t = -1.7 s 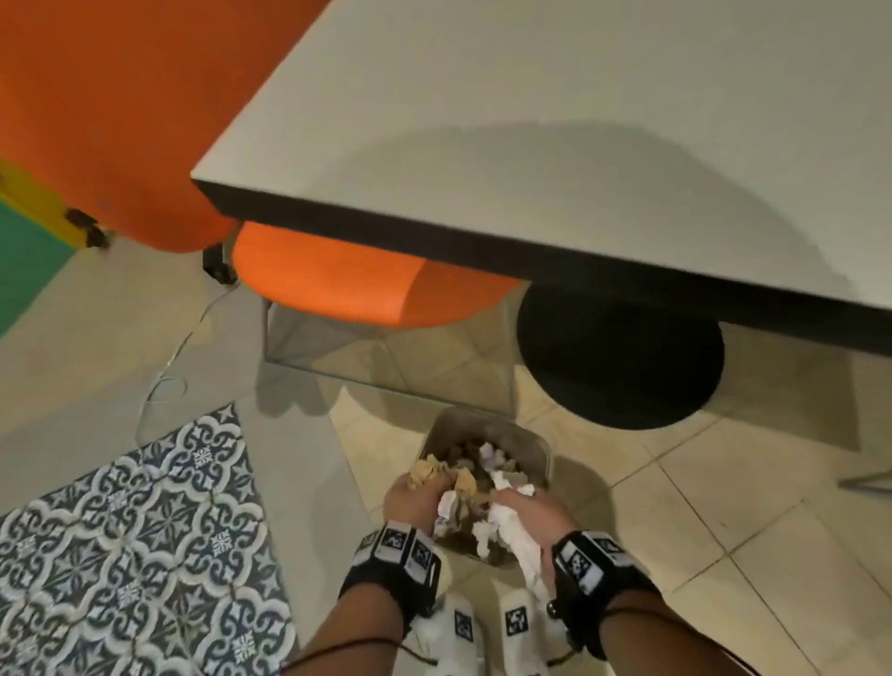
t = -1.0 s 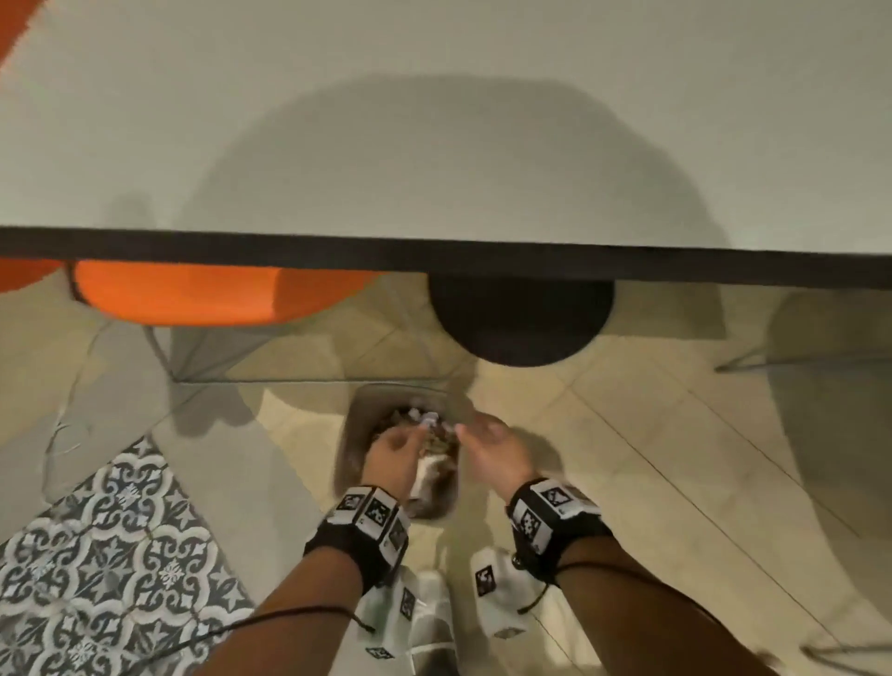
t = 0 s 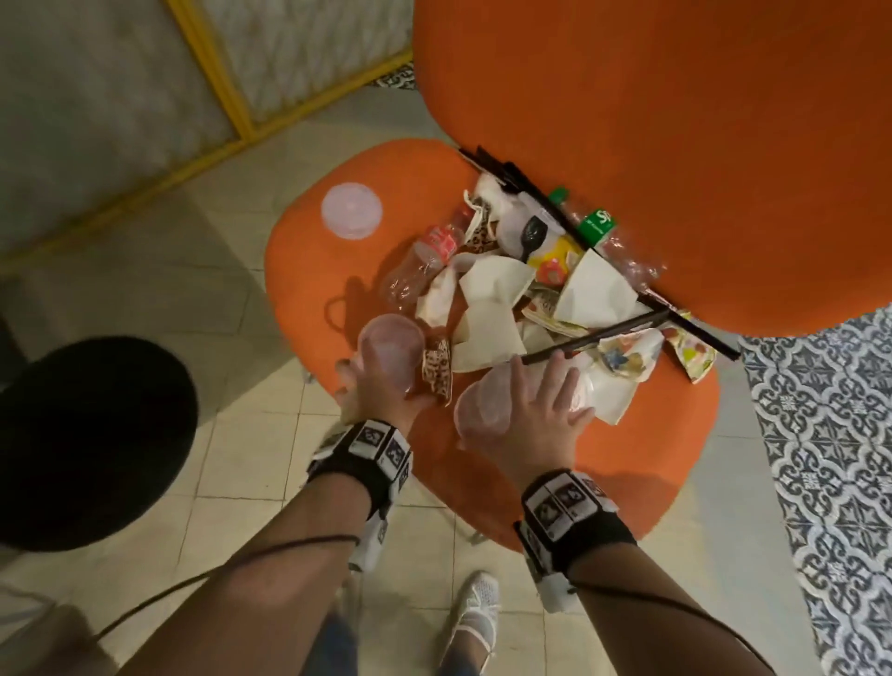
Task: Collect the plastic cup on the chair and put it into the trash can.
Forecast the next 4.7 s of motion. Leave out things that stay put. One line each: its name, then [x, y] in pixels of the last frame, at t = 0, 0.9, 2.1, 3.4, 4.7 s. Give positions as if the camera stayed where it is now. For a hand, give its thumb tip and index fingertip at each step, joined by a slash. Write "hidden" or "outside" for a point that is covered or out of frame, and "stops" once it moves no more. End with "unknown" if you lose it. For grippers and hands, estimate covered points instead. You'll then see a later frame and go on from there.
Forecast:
clear plastic cup: [390, 350] [415, 330] [378, 195] [481, 191] [527, 253]
wide translucent plastic cup: [491, 407] [513, 377] [518, 214] [560, 305] [576, 346]
small round plastic cup: [351, 210] [351, 210] [384, 204] [486, 187] [539, 243]
left hand: [436, 397]/[368, 337] [423, 372]/[412, 315] [397, 232]/[376, 177] [513, 217]/[477, 170] [527, 259]/[502, 249]
right hand: [455, 435]/[518, 354] [499, 398]/[544, 354] [519, 221]/[525, 214] [547, 315]/[580, 279] [561, 355]/[590, 316]

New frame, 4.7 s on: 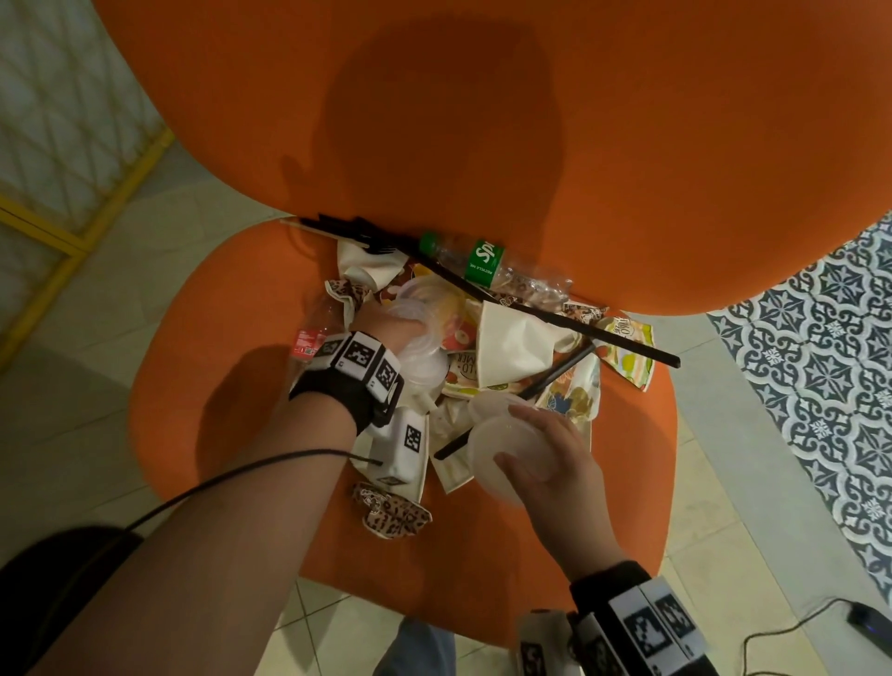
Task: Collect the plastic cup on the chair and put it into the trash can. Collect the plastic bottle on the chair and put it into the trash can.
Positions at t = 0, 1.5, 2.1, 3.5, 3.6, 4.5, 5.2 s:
clear plastic cup: [422, 318] [295, 464] outside outside stops
wide translucent plastic cup: [509, 449] [445, 477] outside outside stops
small round plastic cup: [429, 304] [255, 431] outside hidden hidden hidden hidden
black straws and fork: [606, 336] [606, 336] [606, 336] [606, 336] [606, 336] [606, 336] [550, 318]
left hand: [424, 331]/[394, 322] [274, 483]/[246, 474] outside outside outside [337, 265]/[326, 247] [422, 282]/[395, 244]
right hand: [498, 458]/[510, 412] [419, 545]/[422, 496] outside outside outside [552, 308]/[571, 288] [532, 303]/[568, 294]

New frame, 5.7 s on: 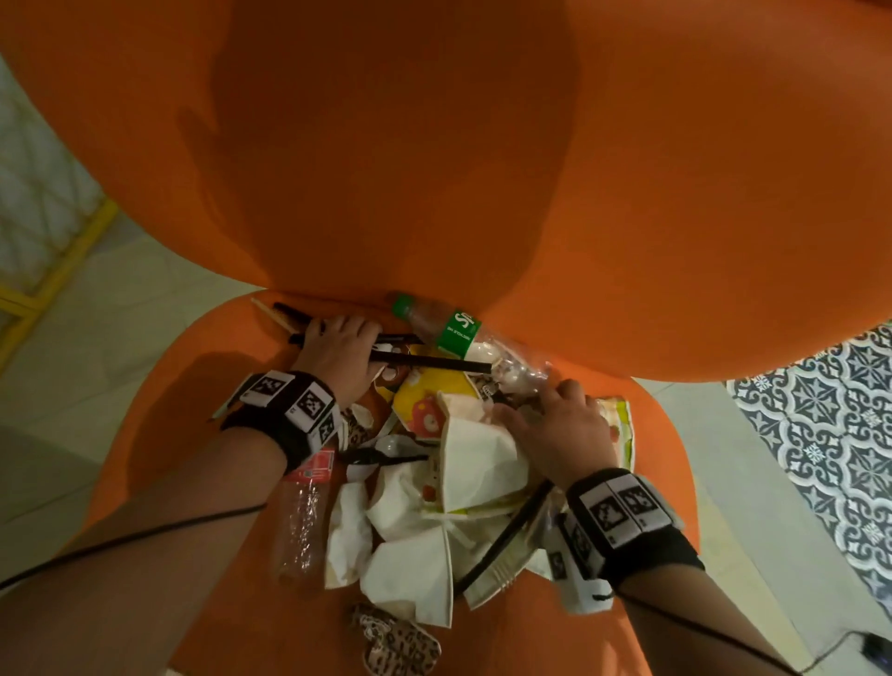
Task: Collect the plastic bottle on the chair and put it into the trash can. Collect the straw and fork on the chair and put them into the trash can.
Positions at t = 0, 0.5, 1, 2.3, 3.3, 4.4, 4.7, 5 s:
red-label plastic bottle: [305, 509] [305, 509] [304, 485] outside outside hidden hidden hidden
green-label Sprite bottle: [467, 339] [467, 339] [435, 342] outside outside hidden hidden hidden
bunch of black straws: [505, 537] [505, 537] [505, 537] [505, 537] [505, 537] [505, 537] [505, 503] [450, 478]
black straws and fork: [539, 424] [523, 458] [525, 459] [525, 459] [525, 459] [525, 459] [505, 445] [517, 432]
left hand: [388, 353]/[381, 328] [377, 359]/[368, 319] [353, 535]/[280, 523] outside outside [431, 607]/[399, 594] [512, 557]/[475, 536] [469, 534]/[463, 537]
right hand: [498, 406]/[535, 395] [501, 383]/[542, 354] [485, 341]/[527, 327] outside outside [569, 512]/[574, 480] [526, 513]/[538, 488] [544, 490]/[547, 475]

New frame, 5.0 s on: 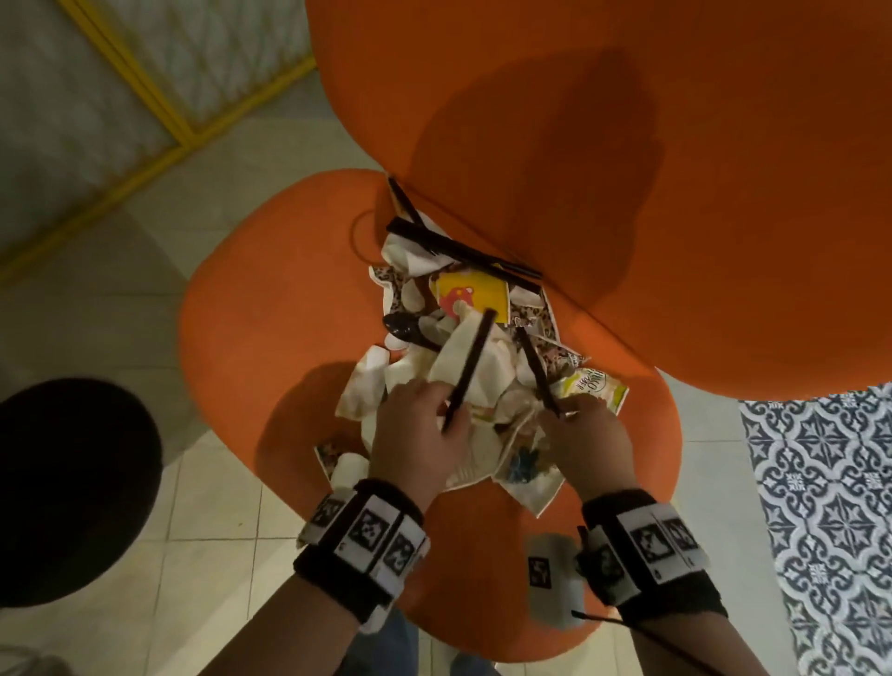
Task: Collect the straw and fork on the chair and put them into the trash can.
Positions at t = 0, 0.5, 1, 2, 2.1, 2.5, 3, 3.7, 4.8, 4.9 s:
bunch of black straws: [468, 368] [435, 241] [433, 230] [394, 172] [397, 174] [372, 180] [294, 214] [462, 338] [293, 320] [296, 318]
black straws and fork: [538, 372] [583, 369] [508, 218] [455, 241] [466, 246] [437, 217] [400, 218] [545, 246] [396, 309] [403, 307]
left hand: [469, 400]/[462, 405] [472, 253]/[480, 234] [457, 257]/[469, 238] [398, 191]/[382, 198] [403, 196]/[380, 207] [365, 207]/[356, 223] [278, 233]/[285, 239] [438, 347]/[437, 327] [285, 323]/[279, 331] [295, 318]/[286, 335]
right hand: [542, 410]/[550, 405] [616, 403]/[615, 398] [541, 250]/[528, 241] [484, 250]/[497, 246] [500, 254]/[514, 253] [467, 235]/[466, 238] [417, 243]/[428, 229] [557, 282]/[552, 279] [440, 316]/[442, 321] [438, 319]/[443, 320]

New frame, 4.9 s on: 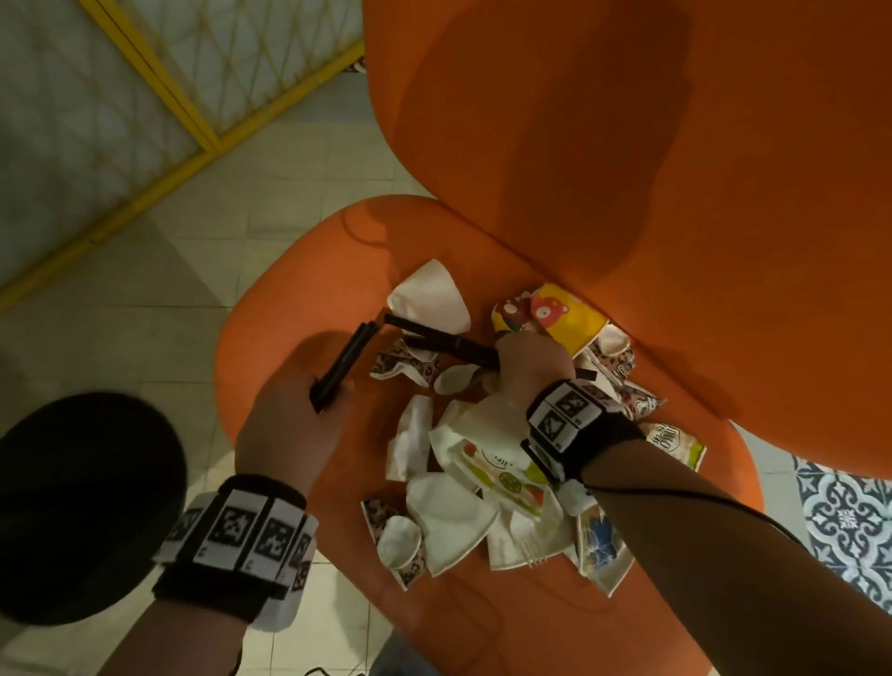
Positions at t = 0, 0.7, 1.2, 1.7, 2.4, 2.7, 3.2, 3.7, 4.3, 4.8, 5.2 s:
bunch of black straws: [343, 367] [516, 350] [524, 351] [461, 311] [357, 483] [347, 516] [358, 516] [348, 519] [286, 645] outside outside
black straws and fork: [449, 344] [669, 247] [765, 252] [620, 343] [521, 399] [482, 454] [538, 376] [504, 459] [400, 571] outside outside
flattened fruit-print paper cup: [499, 471] [499, 471] [499, 471] [499, 471] [502, 450] [509, 428] [527, 418] [548, 405] stops
left hand: [349, 376]/[337, 392] [485, 365]/[479, 356] [499, 373]/[480, 370] [446, 337]/[439, 360] [379, 494]/[372, 492] [370, 533]/[365, 579] [379, 535]/[378, 550] [373, 524]/[385, 563] [316, 649]/outside outside outside
right hand: [494, 367]/[499, 367] [619, 292]/[625, 300] [705, 304]/[711, 312] [589, 394]/[580, 399] [525, 456]/[532, 452] [508, 520]/[522, 508] [538, 456]/[547, 438] [497, 542]/[501, 532] outside outside outside

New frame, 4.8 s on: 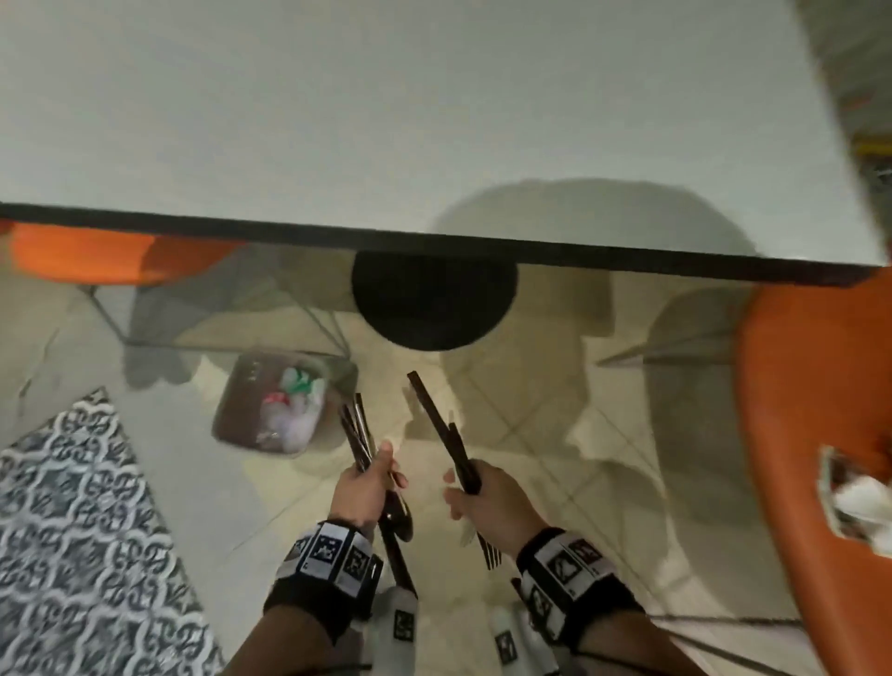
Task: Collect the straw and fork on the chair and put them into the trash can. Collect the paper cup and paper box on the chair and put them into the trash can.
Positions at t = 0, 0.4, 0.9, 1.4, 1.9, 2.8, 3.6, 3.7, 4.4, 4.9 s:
bunch of black straws: [365, 453] [234, 430] [252, 435] [268, 439] stops
black straws and fork: [452, 446] [286, 405] [304, 414] [295, 415] stops
flattened white paper cup: outside outside outside outside outside outside outside outside outside [333, 407]
crushed leopard-print paper cup: [853, 499] [853, 499] [853, 499] [853, 499] [853, 499] [835, 484] hidden hidden [833, 556] [323, 477]
crushed blue-patterned paper cup: outside outside outside outside outside outside outside outside outside [424, 394]
left hand: [390, 440]/[402, 474] [253, 437]/[251, 451] unknown
right hand: [444, 489]/[442, 480] [270, 448]/[282, 453] [281, 427]/[282, 434] [281, 397]/[297, 393] [642, 429]/[637, 410] outside outside outside outside [417, 387]/[436, 366]

